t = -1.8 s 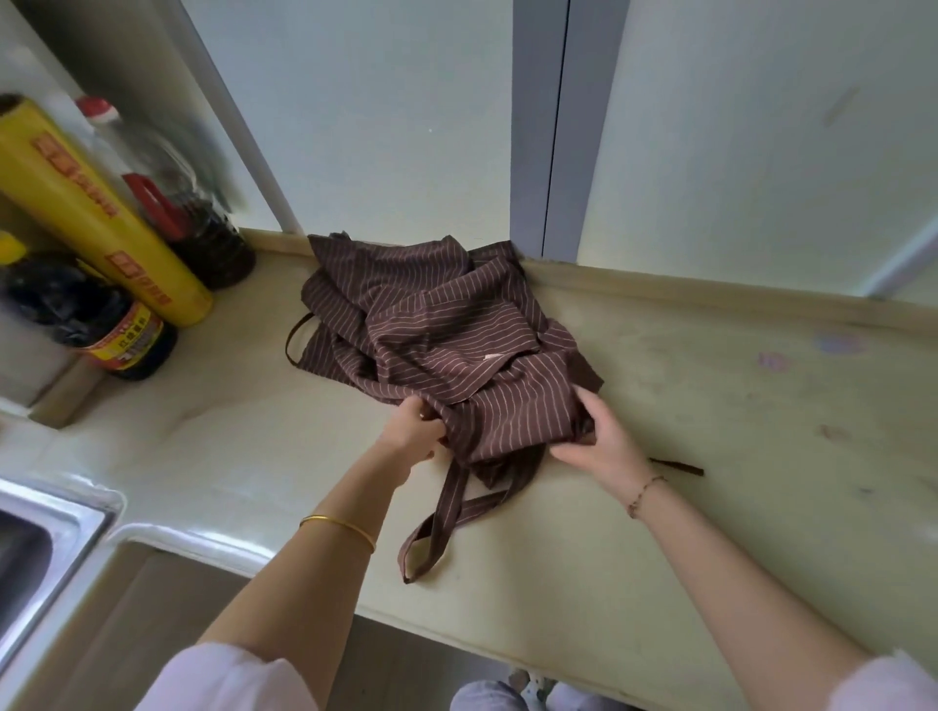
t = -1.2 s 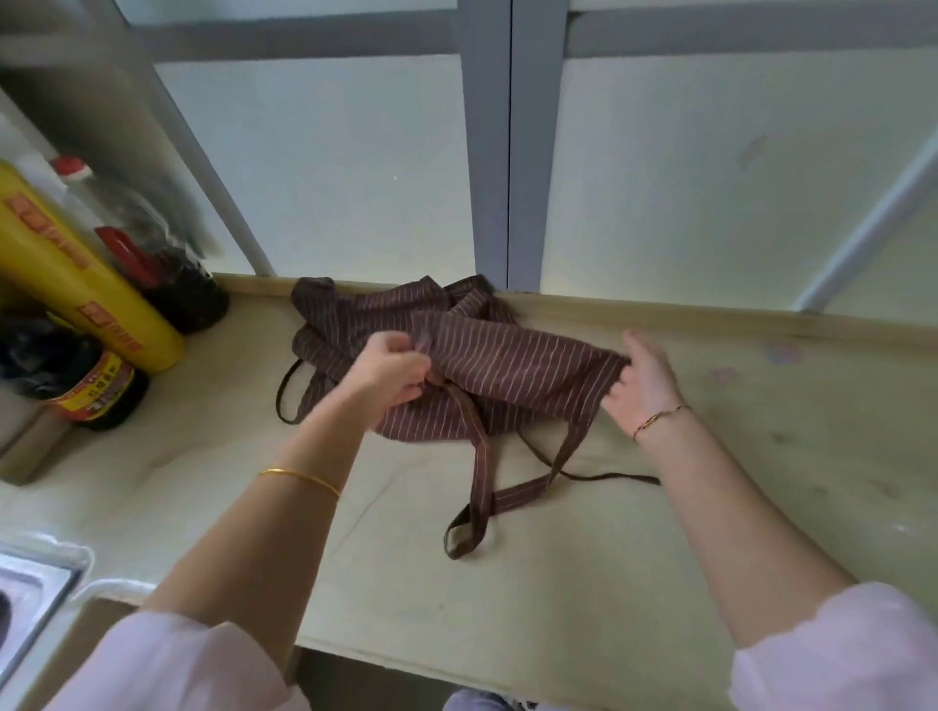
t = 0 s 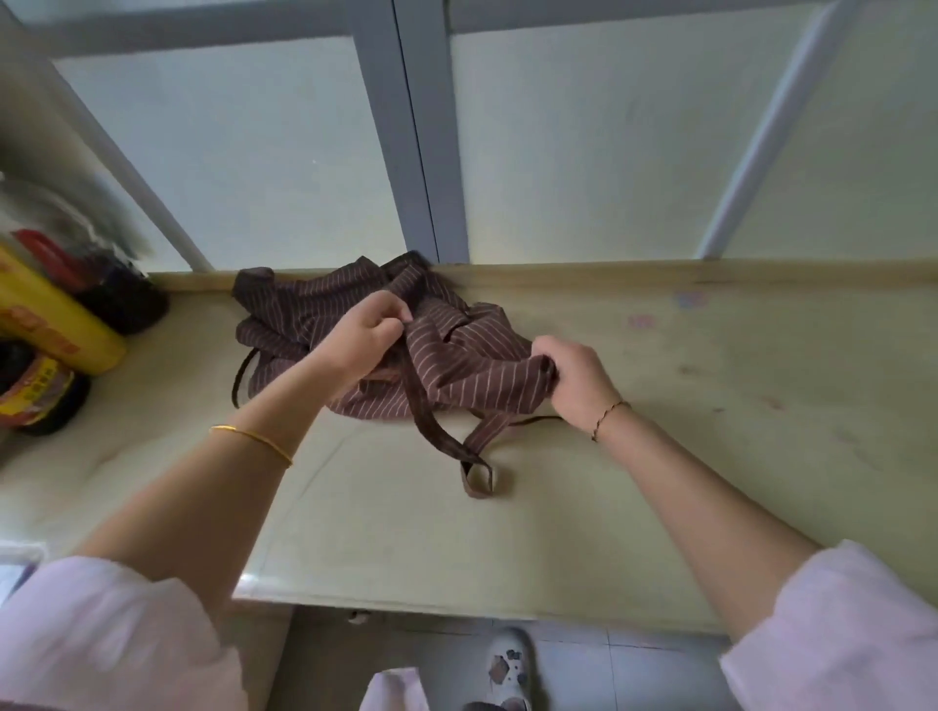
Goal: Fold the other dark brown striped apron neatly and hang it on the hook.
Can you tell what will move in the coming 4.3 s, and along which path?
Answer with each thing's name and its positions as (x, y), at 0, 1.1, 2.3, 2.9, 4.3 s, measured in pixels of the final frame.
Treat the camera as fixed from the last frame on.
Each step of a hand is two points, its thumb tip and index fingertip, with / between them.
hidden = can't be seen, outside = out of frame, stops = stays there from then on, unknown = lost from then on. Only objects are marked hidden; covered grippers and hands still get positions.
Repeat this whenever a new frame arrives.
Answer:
dark brown striped apron: (403, 349) outside outside outside (640, 447)
left hand: (396, 321)/(413, 323) outside outside (371, 709)/outside (616, 421)/(611, 397)
right hand: (548, 373)/(535, 378) outside outside outside (734, 383)/(736, 329)

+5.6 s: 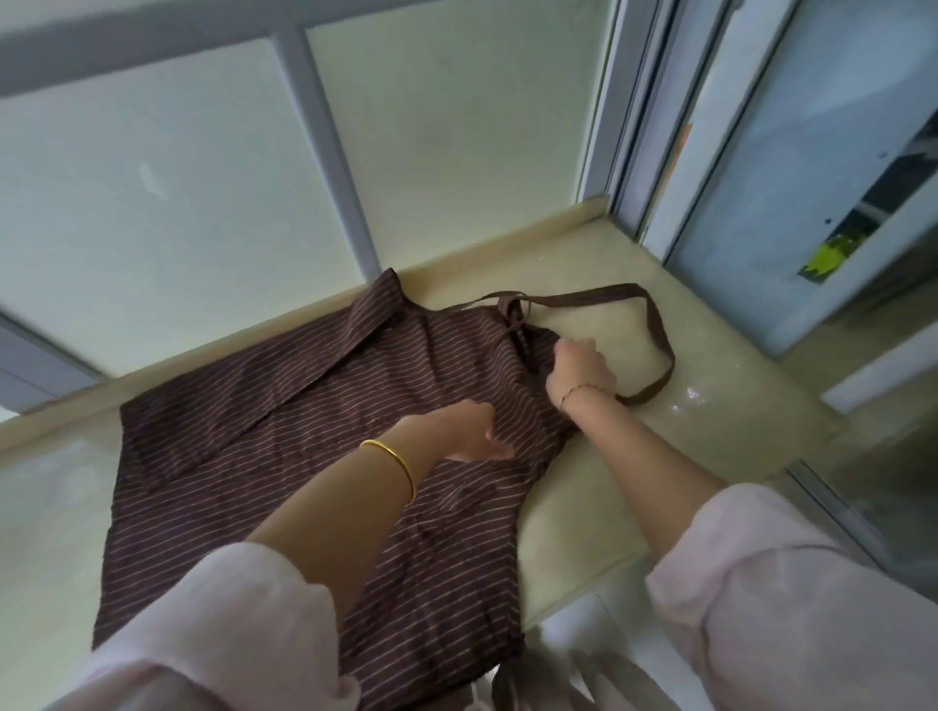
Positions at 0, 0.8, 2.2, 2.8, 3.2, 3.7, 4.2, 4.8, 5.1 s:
dark brown striped apron: (344, 432) (405, 516) (353, 488) (388, 533) (394, 566) (390, 565) (383, 677) (338, 532) (353, 514)
left hand: (513, 450)/(488, 431) (446, 429)/(452, 442) (412, 533)/(411, 516) outside outside/(394, 698) outside/(363, 676) outside (181, 501)/(191, 480) (291, 423)/(281, 415)
right hand: (558, 367)/(562, 348) (489, 402)/(489, 394) (471, 474)/(450, 480) (558, 632)/(579, 615) (574, 637)/(521, 610) (530, 620)/(500, 604) (529, 665)/(528, 666) (378, 391)/(382, 367) (361, 454)/(381, 454)

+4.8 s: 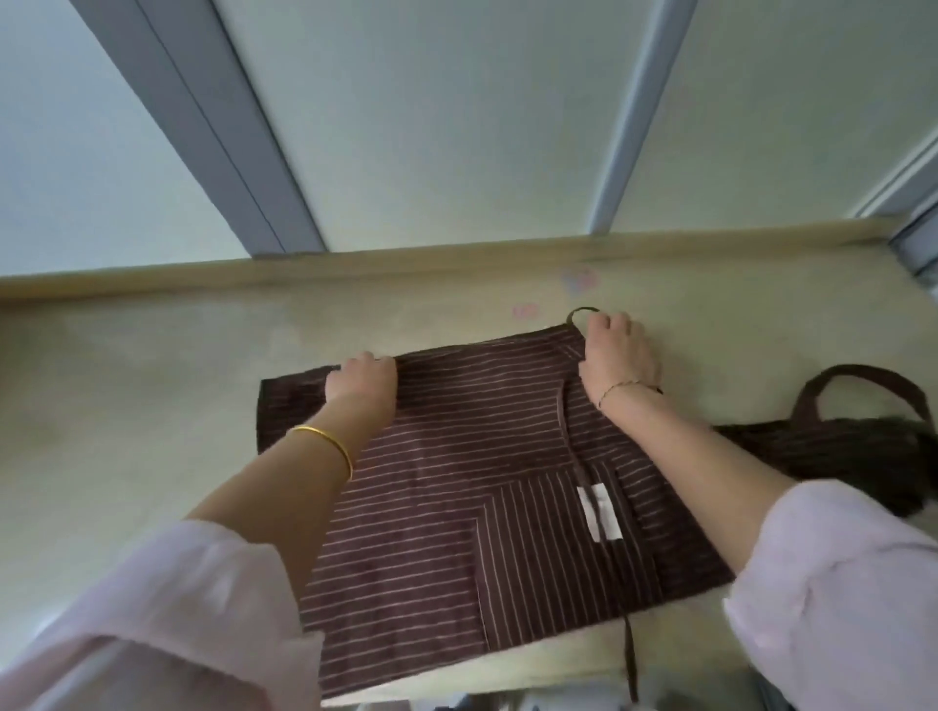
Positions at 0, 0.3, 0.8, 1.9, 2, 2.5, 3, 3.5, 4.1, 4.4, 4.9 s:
dark brown striped apron: (506, 476) (522, 465) (543, 462) (509, 461) (506, 461) (524, 442) (512, 444) (511, 435) (507, 436) (504, 439) (527, 428)
left hand: (374, 387)/(381, 372) (485, 351)/(472, 340) (492, 344)/(488, 339) (438, 346)/(429, 347) (439, 345)/(429, 345) (438, 314)/(433, 319) (363, 327)/(359, 329) (356, 322)/(358, 308) (474, 409)/(466, 371) (377, 387)/(352, 356) (762, 406)/(757, 393)
right hand: (588, 352)/(598, 328) (548, 409)/(565, 417) (735, 236)/(680, 249) (548, 329)/(565, 320) (548, 330)/(560, 329) (512, 353)/(508, 335) (497, 365)/(499, 344) (497, 350)/(505, 319) (527, 414)/(533, 387) (520, 417)/(532, 383) (826, 421)/(801, 403)

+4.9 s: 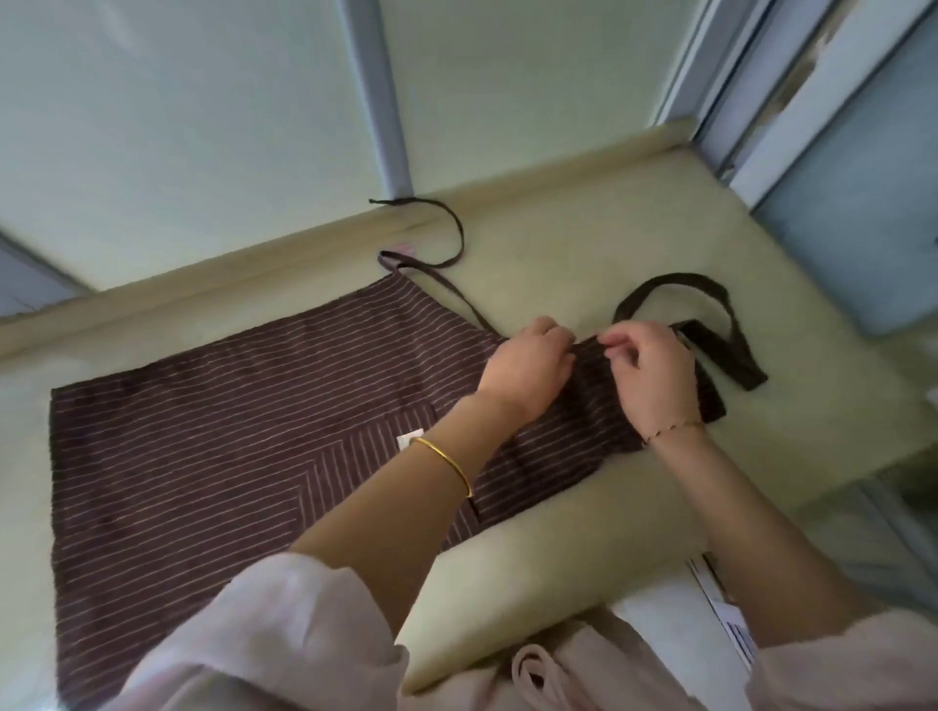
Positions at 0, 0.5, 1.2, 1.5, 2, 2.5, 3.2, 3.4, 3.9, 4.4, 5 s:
dark brown striped apron: (344, 440) (408, 431) (432, 431) (390, 398) (456, 404) (413, 372) (452, 402) (454, 404) (462, 403) (453, 373) (572, 427)
left hand: (568, 350)/(569, 336) (580, 325)/(563, 319) (526, 322)/(506, 305) (491, 313)/(467, 317) (415, 174)/(421, 175) (648, 305)/(641, 302) (654, 332)/(640, 319) (669, 332)/(668, 320) (726, 319)/(717, 311) (741, 203)/(759, 170) (798, 100)/(811, 82)
right hand: (623, 351)/(601, 338) (658, 351)/(664, 361) (585, 359)/(580, 350) (565, 373)/(576, 363) (570, 365)/(578, 357) (698, 318)/(704, 303) (721, 322)/(739, 345) (710, 336)/(692, 340) (692, 349)/(706, 362) (697, 351)/(705, 337) (711, 343)/(706, 335)

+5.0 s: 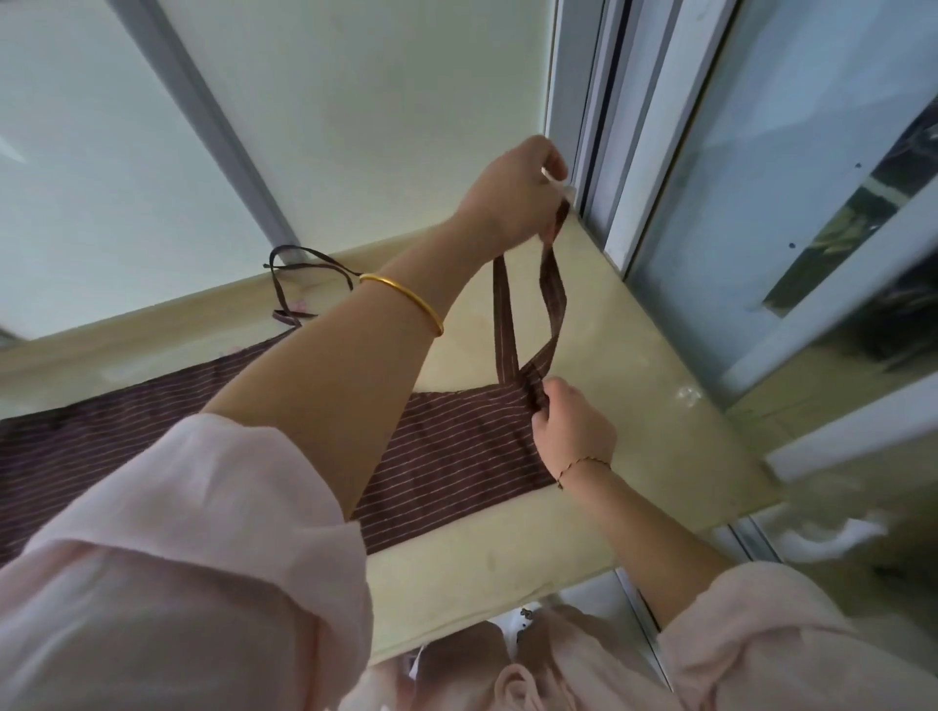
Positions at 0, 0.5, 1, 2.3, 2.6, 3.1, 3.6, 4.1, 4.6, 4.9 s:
dark brown striped apron: (374, 476) (388, 469) (332, 462) (242, 451) (258, 449) (266, 471) (244, 482) (228, 485) (255, 522) (276, 522)
left hand: (536, 193)/(558, 176) (519, 129)/(522, 127) (427, 257)/(451, 285) (397, 424)/(385, 418) (386, 441)/(374, 444) (220, 412)/(217, 405) (190, 391)/(186, 357) (164, 408)/(177, 399) (103, 611)/(149, 569) (231, 589)/(252, 558)
right hand: (544, 399)/(545, 392) (541, 401)/(545, 406) (557, 403)/(574, 389) (576, 394)/(580, 387) (491, 401)/(500, 398) (353, 371)/(353, 376) (288, 369)/(280, 336) (292, 353)/(282, 364) (357, 524)/(345, 504) (388, 554)/(383, 525)

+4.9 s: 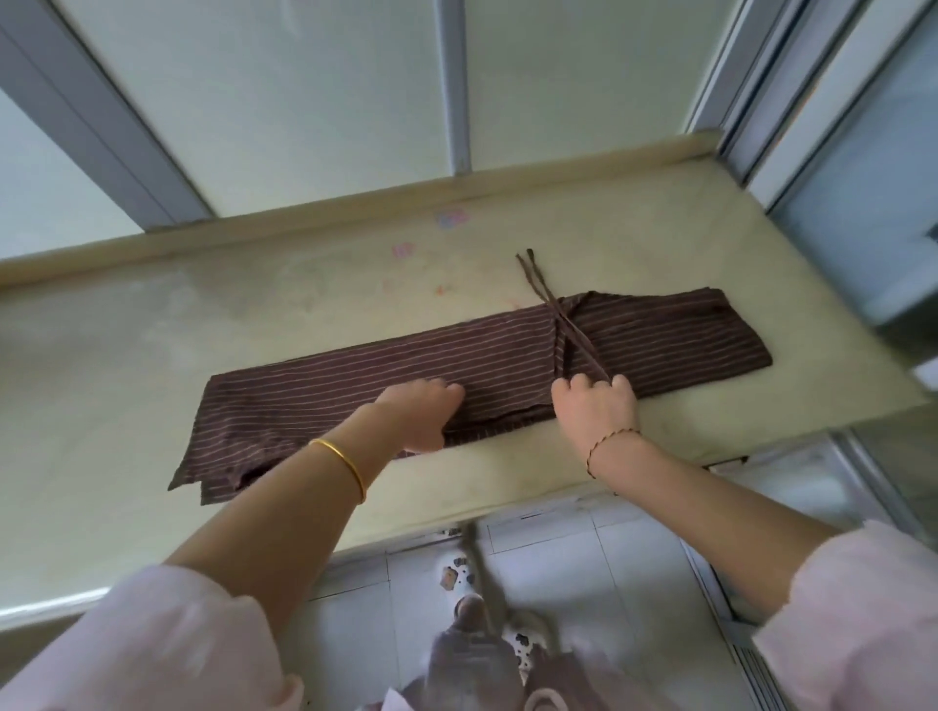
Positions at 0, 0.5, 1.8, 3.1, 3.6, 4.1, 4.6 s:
dark brown striped apron: (476, 374) (468, 385) (478, 377) (624, 344) (480, 327) (481, 340) (481, 339)
left hand: (437, 424)/(450, 404) (428, 418)/(432, 408) (240, 411)/(213, 416) (557, 320)/(535, 298) (426, 376)/(411, 377) (444, 277)/(433, 289) (443, 281)/(434, 297)
right hand: (581, 406)/(569, 387) (564, 459)/(566, 456) (345, 453)/(363, 367) (730, 344)/(772, 349) (539, 241)/(556, 224) (533, 289)/(541, 300) (534, 296)/(541, 298)

